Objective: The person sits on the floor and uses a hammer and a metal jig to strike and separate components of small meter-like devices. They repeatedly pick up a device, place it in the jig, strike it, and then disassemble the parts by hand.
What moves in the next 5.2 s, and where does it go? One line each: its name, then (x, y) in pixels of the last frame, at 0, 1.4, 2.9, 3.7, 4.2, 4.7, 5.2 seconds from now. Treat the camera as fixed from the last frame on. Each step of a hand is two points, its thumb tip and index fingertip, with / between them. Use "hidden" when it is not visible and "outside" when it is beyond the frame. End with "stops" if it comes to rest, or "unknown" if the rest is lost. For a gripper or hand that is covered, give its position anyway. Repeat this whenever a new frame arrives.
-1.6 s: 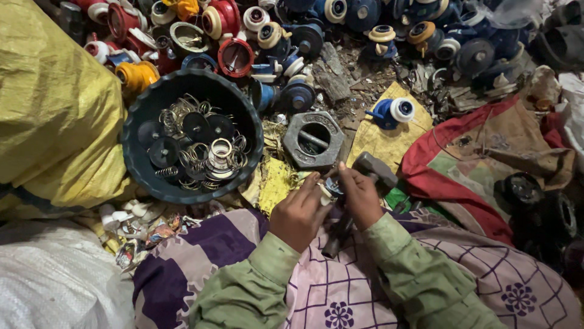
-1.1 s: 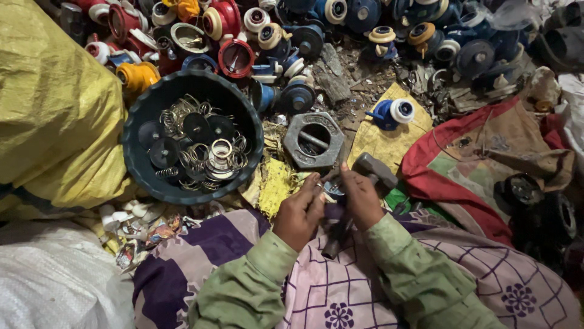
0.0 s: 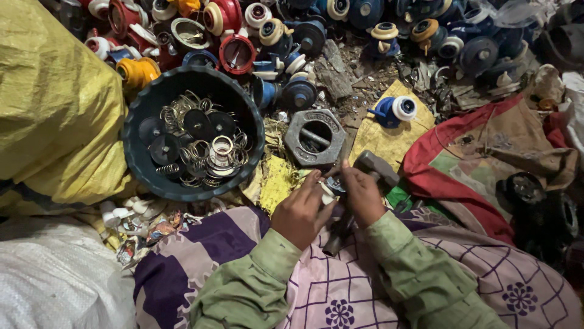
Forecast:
small blue and white valve part: (333, 186) (345, 165) (363, 162) (364, 158) (310, 144) (275, 162) (274, 165)
red-handled pliers: hidden (282, 249) (319, 204) (326, 199) (296, 198) (272, 197) (275, 197)
left hand: (332, 204)/(320, 185) (298, 242)/(278, 235) (308, 216)/(326, 183) (324, 213)/(321, 177) (318, 232)/(307, 209) (297, 222)/(288, 216) (298, 221)/(289, 218)
right hand: (345, 164)/(332, 177) (357, 161)/(339, 157) (382, 151)/(367, 151) (386, 149)/(362, 146) (378, 150)/(374, 145) (357, 175)/(361, 180) (357, 181)/(363, 170)

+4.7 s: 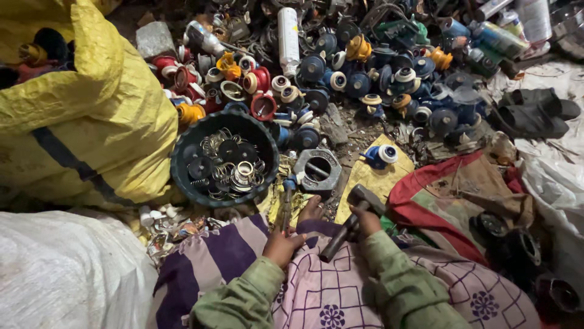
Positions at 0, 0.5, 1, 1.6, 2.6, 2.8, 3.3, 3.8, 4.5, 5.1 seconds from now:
small blue and white valve part: (291, 183) (290, 185) (288, 183) (292, 187) (290, 186) (290, 186) (290, 186) (290, 186) (304, 185) (300, 187)
heavy metal hammer: (353, 218) (364, 209) (309, 181) (324, 183) (374, 197) stops
left hand: (304, 237)/(296, 233) (306, 236)/(297, 235) (306, 240)/(298, 239) (307, 240)/(300, 240) (287, 223)/(294, 227) (284, 217)/(296, 223) (279, 210)/(299, 220) (275, 205)/(291, 212) (298, 229)/(299, 232) (290, 227)/(295, 229)
right hand: (354, 206)/(357, 211) (354, 206)/(358, 199) (323, 205)/(319, 179) (331, 205)/(331, 188) (364, 201)/(367, 194) (366, 200)/(367, 199) stops

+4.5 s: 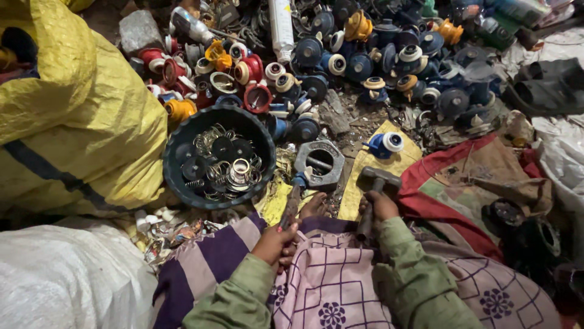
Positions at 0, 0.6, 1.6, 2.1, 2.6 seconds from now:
heavy metal hammer: (374, 195) (376, 193) (375, 193) (375, 193) (369, 177)
left hand: (295, 227)/(297, 229) (286, 225)/(293, 227) (285, 219)/(295, 226) (286, 227)/(289, 229) (277, 209)/(292, 214)
right hand: (367, 194)/(367, 194) (367, 193)/(368, 193) (365, 192)/(366, 192) (365, 191)/(365, 191) (359, 194)/(371, 171)

